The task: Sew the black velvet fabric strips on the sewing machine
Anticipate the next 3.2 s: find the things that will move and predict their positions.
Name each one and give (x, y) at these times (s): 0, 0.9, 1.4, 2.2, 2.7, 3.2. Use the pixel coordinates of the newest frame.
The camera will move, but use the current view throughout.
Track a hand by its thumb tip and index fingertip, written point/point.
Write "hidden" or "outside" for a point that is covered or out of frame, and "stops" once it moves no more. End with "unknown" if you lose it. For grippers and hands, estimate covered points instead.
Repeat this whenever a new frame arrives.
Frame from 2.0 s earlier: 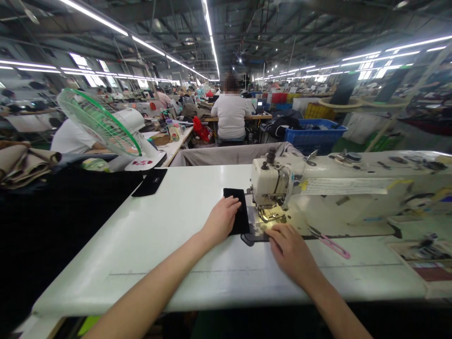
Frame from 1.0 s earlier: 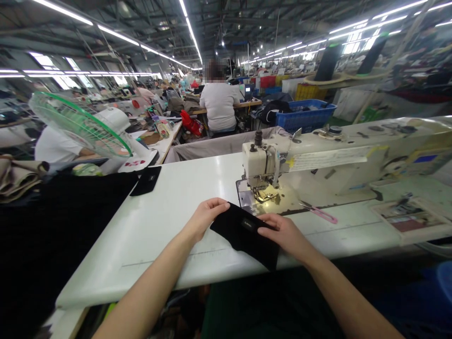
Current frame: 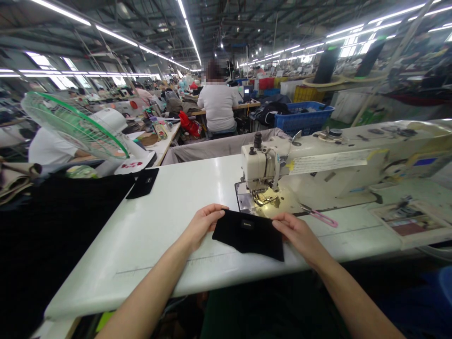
left hand: (228, 213)/(229, 211) (235, 216)/(234, 220) (228, 204)/(227, 203) (226, 210)/(224, 203) (228, 206)/(226, 205) (229, 202)/(226, 204)
right hand: (272, 222)/(272, 225) (274, 224)/(272, 228) (262, 230)/(268, 237) (259, 246)/(265, 244) (263, 247)/(265, 241) (260, 255)/(264, 242)

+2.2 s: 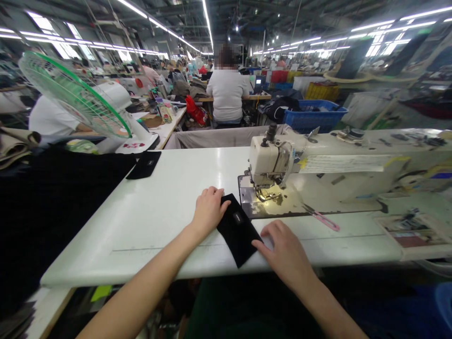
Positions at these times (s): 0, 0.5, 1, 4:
black velvet strip with label: (237, 229) (236, 228) (237, 231) (424, 218)
right hand: (257, 240)/(263, 239) (261, 242)/(263, 236) (257, 249)/(262, 237) outside

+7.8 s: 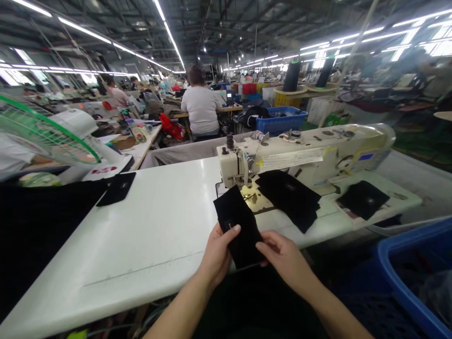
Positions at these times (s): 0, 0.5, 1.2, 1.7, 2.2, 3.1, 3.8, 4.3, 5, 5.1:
black velvet strip with label: (239, 227) (245, 272) (232, 254) (233, 239) (224, 239) (230, 230) (230, 230) (231, 228) (229, 216) (228, 213)
pink thread snips: (281, 199) (281, 199) (254, 225) (280, 216) (259, 266) (263, 271) (261, 269) (261, 271) (260, 265) (257, 258)
left hand: (240, 222)/(237, 220) (260, 276)/(261, 273) (246, 252)/(241, 255) (211, 225)/(210, 228) (230, 204)/(233, 204) (232, 202)/(235, 202) (232, 202)/(236, 201) (230, 207)/(236, 203) (239, 254)/(246, 244) (239, 249)/(245, 241)
right hand: (254, 245)/(251, 239) (260, 231)/(256, 227) (236, 237)/(238, 234) (260, 222)/(264, 225) (245, 262)/(241, 259) (254, 249)/(246, 251) (253, 250)/(247, 252) (255, 251)/(246, 250) (257, 251)/(247, 247) (256, 247)/(246, 244)

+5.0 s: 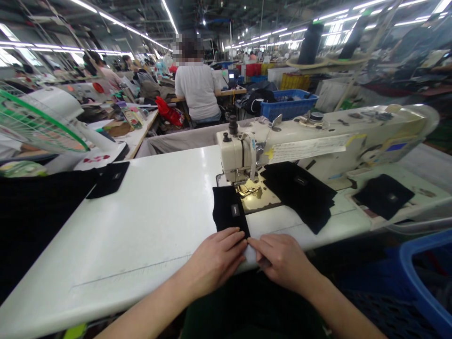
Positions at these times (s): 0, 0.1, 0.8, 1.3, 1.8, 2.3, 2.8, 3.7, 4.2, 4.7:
black velvet strip with label: (230, 214) (229, 211) (224, 190) (220, 180) (217, 177) (215, 173) (185, 181) (173, 191) stops
black velvet strip with label: hidden hidden hidden hidden hidden (302, 194) (308, 207) (234, 244) (234, 235) (233, 231)
pink thread snips: (263, 262) (259, 254) (249, 218) (247, 212) (265, 209) (287, 205) (315, 200) (271, 257) (266, 272) (261, 265)
left hand: (242, 257)/(250, 246) (242, 252)/(249, 242) (237, 220)/(243, 214) (234, 203)/(238, 200) (234, 198)/(238, 195) (231, 189)/(233, 192) (202, 193)/(199, 186) (232, 200)/(236, 201) (235, 200)/(237, 201) (234, 197)/(237, 196)
right hand: (262, 253)/(250, 249) (261, 248)/(249, 245) (250, 216)/(241, 212) (249, 210)/(240, 204) (261, 208)/(255, 204) (302, 176)/(302, 175) (306, 200)/(307, 199) (253, 259)/(251, 250) (268, 263)/(249, 255) (268, 257)/(250, 253)

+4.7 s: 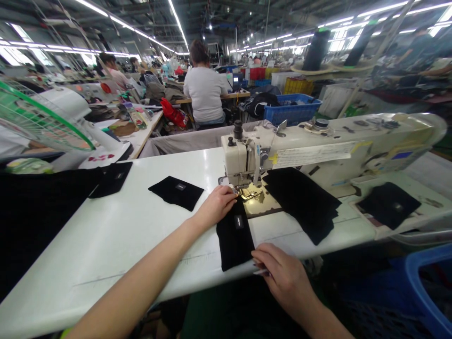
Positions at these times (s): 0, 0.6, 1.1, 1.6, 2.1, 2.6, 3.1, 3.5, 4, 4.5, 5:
black velvet strip with label: (234, 234) (234, 231) (234, 222) (233, 217) (230, 203) (226, 189) (222, 181) (221, 179) (217, 176) (185, 170) (185, 170)
black velvet strip with label: hidden hidden hidden hidden hidden hidden hidden hidden (305, 205) (315, 209) (264, 249)
pink thread snips: (263, 271) (258, 267) (262, 281) (260, 265) (256, 240) (248, 219) (249, 217) hidden hidden hidden (312, 242)
left hand: (236, 201)/(240, 200) (235, 199)/(238, 199) (243, 259)/(252, 255) (245, 261)/(252, 253) (242, 240)/(248, 232) (238, 220)/(242, 214) (235, 204)/(239, 200) (234, 201)/(239, 198) (232, 201)/(237, 195) (212, 192)/(210, 190) (254, 257)/(263, 232)
right hand: (269, 263)/(252, 258) (268, 263)/(250, 256) (270, 271)/(252, 256) (263, 260)/(251, 252) (257, 236)/(248, 232) (249, 217)/(243, 213) (251, 215)/(245, 210) (269, 210)/(262, 208) (310, 184)/(314, 186) (322, 195)/(321, 188) (285, 235)/(272, 243)

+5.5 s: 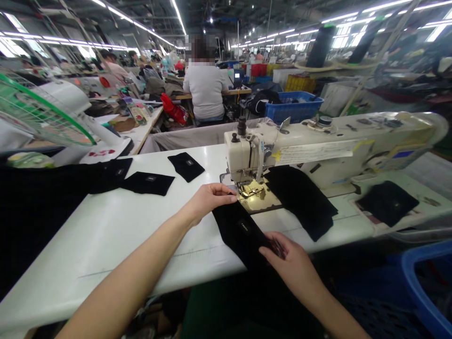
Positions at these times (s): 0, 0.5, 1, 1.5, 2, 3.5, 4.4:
black velvet strip with label: (242, 235) (239, 238) (238, 230) (236, 229) (235, 227) (231, 199) (224, 180)
pink thread snips: (278, 249) (276, 262) (274, 270) (267, 270) (262, 262) (256, 233) (247, 210)
left hand: (239, 200)/(235, 197) (240, 195)/(240, 198) (238, 197)/(238, 199) (239, 195)/(239, 196) (237, 196)/(238, 196) (243, 235)/(250, 231) (237, 204)/(242, 203)
right hand: (262, 245)/(259, 237) (257, 256)/(257, 250) (264, 256)/(254, 250) (260, 254)/(253, 253) (259, 252)/(253, 254) (259, 229)/(247, 226) (247, 206)/(241, 203)

